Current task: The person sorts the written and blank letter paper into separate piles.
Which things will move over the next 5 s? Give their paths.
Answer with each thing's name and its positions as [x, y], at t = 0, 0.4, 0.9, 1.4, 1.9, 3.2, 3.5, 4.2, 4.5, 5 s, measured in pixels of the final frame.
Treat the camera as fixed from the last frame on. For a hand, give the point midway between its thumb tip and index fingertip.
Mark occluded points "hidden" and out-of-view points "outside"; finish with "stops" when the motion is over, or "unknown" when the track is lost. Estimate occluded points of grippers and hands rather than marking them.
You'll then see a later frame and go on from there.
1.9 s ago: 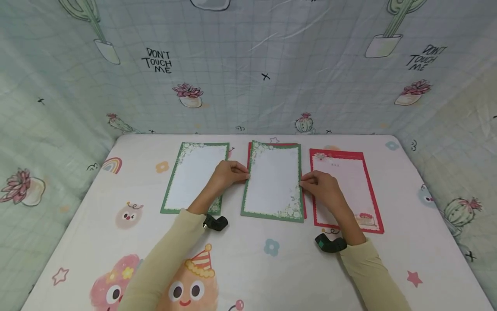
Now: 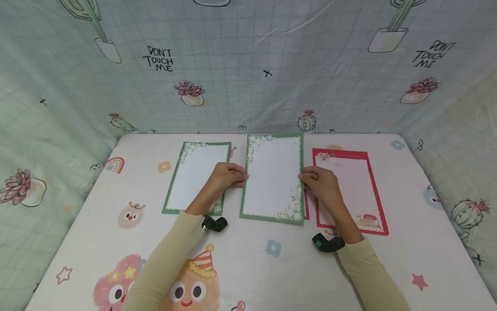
green-bordered blank letter paper: [273, 177] [271, 176] [271, 174] [266, 170] [262, 170] [238, 177] [232, 177] [222, 176] [218, 175] [212, 174]
left hand: [245, 175] [244, 170] [244, 166] [237, 164] [232, 164] [209, 174] [201, 174] [192, 173] [188, 172] [183, 173]
right hand: [300, 173] [298, 171] [298, 171] [293, 169] [289, 169] [265, 174] [258, 174] [248, 173] [245, 172] [240, 172]

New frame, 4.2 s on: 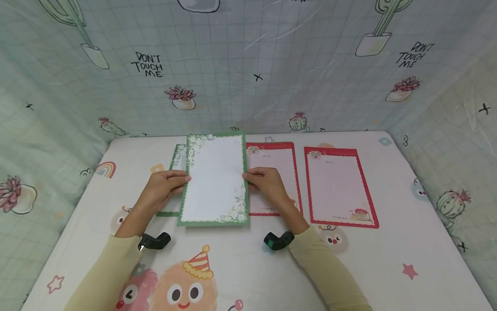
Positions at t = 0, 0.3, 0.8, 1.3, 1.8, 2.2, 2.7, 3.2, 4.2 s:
green-bordered blank letter paper: [216, 178] [212, 177] [206, 176] [201, 177] [197, 181] stops
left hand: [186, 176] [182, 176] [177, 176] [174, 176] [169, 178] [166, 178] stops
right hand: [242, 175] [238, 174] [233, 174] [229, 175] [225, 177] [221, 176] [218, 176] stops

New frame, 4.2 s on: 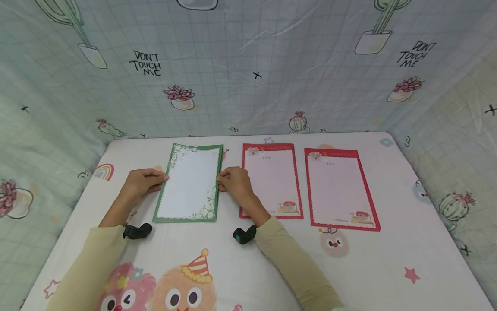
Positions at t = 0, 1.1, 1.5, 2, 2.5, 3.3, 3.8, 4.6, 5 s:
left hand: [165, 176] [160, 178] [183, 182] [207, 188] [228, 182] [237, 181] stops
right hand: [215, 179] [250, 172] [280, 177] [298, 182] [301, 186] [299, 185] [298, 182] stops

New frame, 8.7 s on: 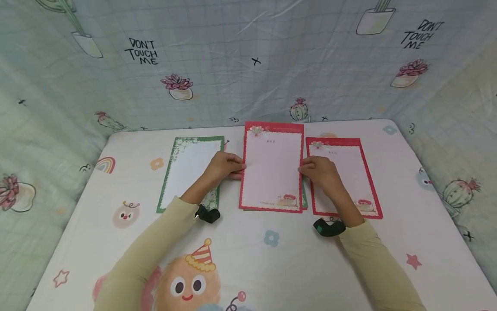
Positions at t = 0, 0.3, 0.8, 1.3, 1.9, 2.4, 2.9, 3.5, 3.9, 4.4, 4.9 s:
red-bordered written letter paper: [273, 167] [274, 165] [272, 164] [274, 161] [281, 161] [288, 162] [303, 164] [321, 168] [333, 172] [342, 173] [348, 173]
left hand: [244, 166] [245, 167] [243, 164] [245, 162] [252, 161] [259, 163] [273, 165] [290, 171] [301, 172] [311, 172] [315, 174]
right hand: [300, 167] [301, 166] [298, 164] [301, 160] [309, 160] [316, 160] [332, 162] [352, 164] [365, 167] [375, 169] [382, 170]

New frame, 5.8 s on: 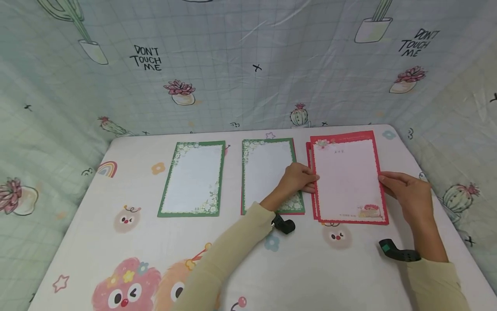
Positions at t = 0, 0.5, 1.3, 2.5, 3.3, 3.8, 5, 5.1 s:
left hand: [317, 179] [316, 180] [313, 173] [270, 169] [236, 170] [241, 175] [244, 171] [245, 171]
right hand: [382, 174] [377, 175] [374, 174] [369, 172] [310, 174] [301, 179] [299, 174] [298, 174]

